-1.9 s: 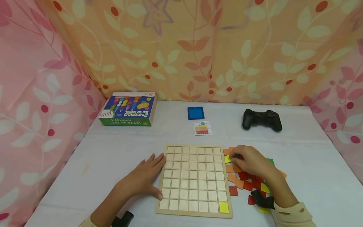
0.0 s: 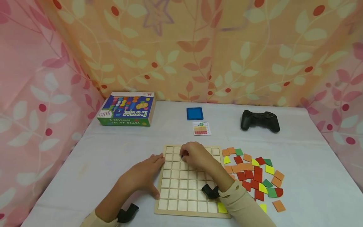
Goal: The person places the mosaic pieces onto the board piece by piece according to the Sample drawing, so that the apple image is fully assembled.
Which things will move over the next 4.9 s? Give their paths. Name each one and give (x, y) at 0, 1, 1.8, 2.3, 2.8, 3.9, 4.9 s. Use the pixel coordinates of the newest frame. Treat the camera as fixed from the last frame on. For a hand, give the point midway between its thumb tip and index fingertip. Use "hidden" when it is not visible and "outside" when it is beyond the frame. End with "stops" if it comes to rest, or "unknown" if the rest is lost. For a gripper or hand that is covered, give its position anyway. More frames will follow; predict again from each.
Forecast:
green quarter-circle tile: (268, 162) (268, 162) (268, 162) (268, 162) hidden hidden (197, 149)
right hand: (181, 159) (190, 153) (247, 152) (269, 163) unknown

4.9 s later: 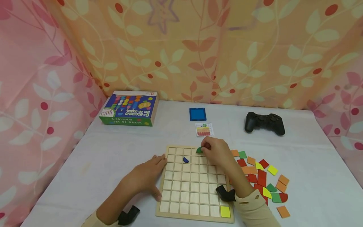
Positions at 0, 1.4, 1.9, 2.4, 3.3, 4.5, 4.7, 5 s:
green square tile: (243, 154) hidden (241, 154) (241, 153) (223, 150) (203, 153) stops
right hand: (202, 149) (223, 149) (243, 155) (243, 155) (225, 149) (203, 152) (207, 153) (219, 158)

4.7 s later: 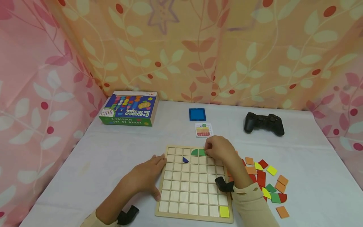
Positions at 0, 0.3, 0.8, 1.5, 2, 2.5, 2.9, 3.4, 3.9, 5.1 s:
green square tile: (276, 198) (276, 198) (276, 198) (272, 191) (274, 188) (269, 178) (249, 166) (217, 158) (202, 159) (203, 160)
right hand: (206, 153) (218, 158) (268, 188) (272, 195) (274, 192) (272, 179) (249, 166) (217, 158) (203, 159) (240, 168)

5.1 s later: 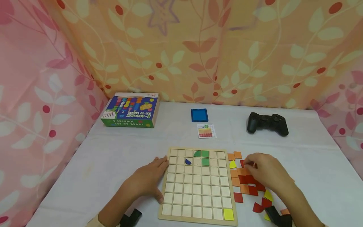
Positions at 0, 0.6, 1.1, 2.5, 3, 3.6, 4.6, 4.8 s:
green quarter-circle tile: (269, 182) (269, 182) (269, 182) (269, 181) (264, 170) (216, 156) (197, 163) (198, 161)
right hand: (243, 169) (264, 198) (265, 197) (268, 186) (259, 173) (215, 156) (196, 162) (200, 161)

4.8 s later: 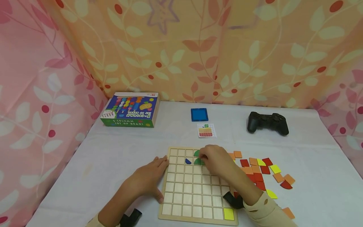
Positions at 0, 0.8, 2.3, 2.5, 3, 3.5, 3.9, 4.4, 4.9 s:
yellow square tile: (272, 195) (272, 195) (259, 182) (239, 172) (187, 162) (172, 168) stops
right hand: (200, 161) (265, 184) (259, 184) (239, 173) (187, 162) (170, 166) (167, 167) (217, 210) (220, 221)

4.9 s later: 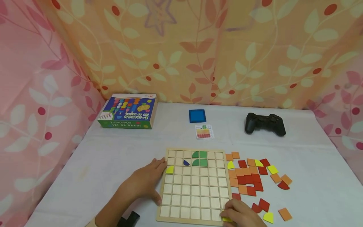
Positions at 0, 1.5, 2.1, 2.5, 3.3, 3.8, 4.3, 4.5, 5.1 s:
yellow square tile: (226, 219) (217, 195) (185, 168) (175, 169) (176, 170) stops
right hand: (218, 223) (214, 197) (185, 170) (177, 171) (175, 171) (182, 179) (230, 166) (232, 166) (230, 165)

